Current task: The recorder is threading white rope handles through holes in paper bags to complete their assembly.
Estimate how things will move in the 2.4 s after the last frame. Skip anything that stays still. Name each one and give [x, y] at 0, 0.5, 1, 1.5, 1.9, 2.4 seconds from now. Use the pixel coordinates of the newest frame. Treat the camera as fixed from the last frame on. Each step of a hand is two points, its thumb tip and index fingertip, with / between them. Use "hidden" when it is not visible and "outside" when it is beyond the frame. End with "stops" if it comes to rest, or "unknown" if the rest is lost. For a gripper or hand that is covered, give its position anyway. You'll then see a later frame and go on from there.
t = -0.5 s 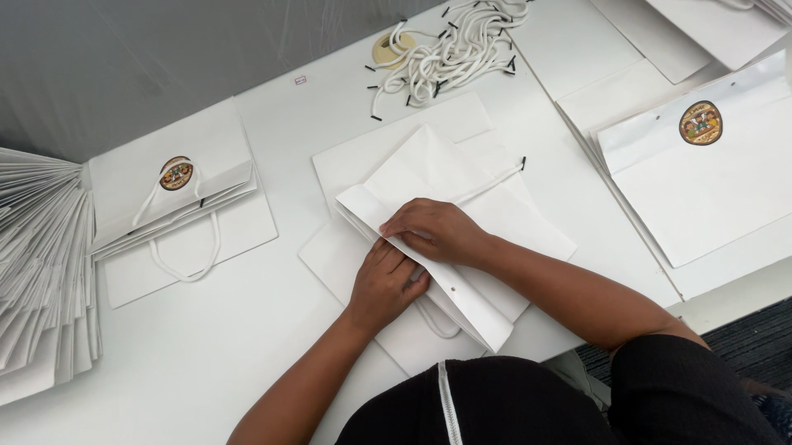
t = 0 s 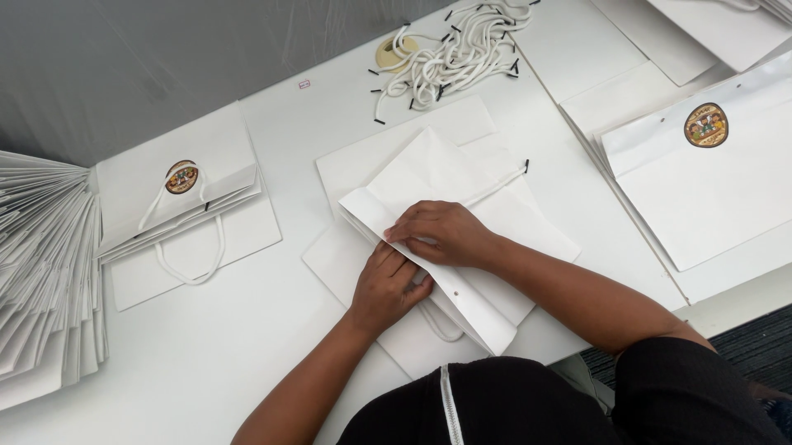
white paper bag: [458, 235] [456, 235] [458, 237] [425, 208] [423, 199] [423, 200]
white rope handle with black tips: [471, 203] [443, 192] [446, 199] [410, 223] [406, 212] [406, 211]
left hand: [432, 277]/[422, 265] [431, 274]/[420, 260] [429, 279]/[426, 273] [419, 262]/[408, 238] [416, 251]/[410, 241] [422, 260]/[414, 247]
right hand: [405, 240]/[391, 238] [470, 171]/[467, 164] [500, 184]/[498, 170] [451, 246]/[440, 252] [439, 239]/[433, 241] [438, 243]/[431, 243]

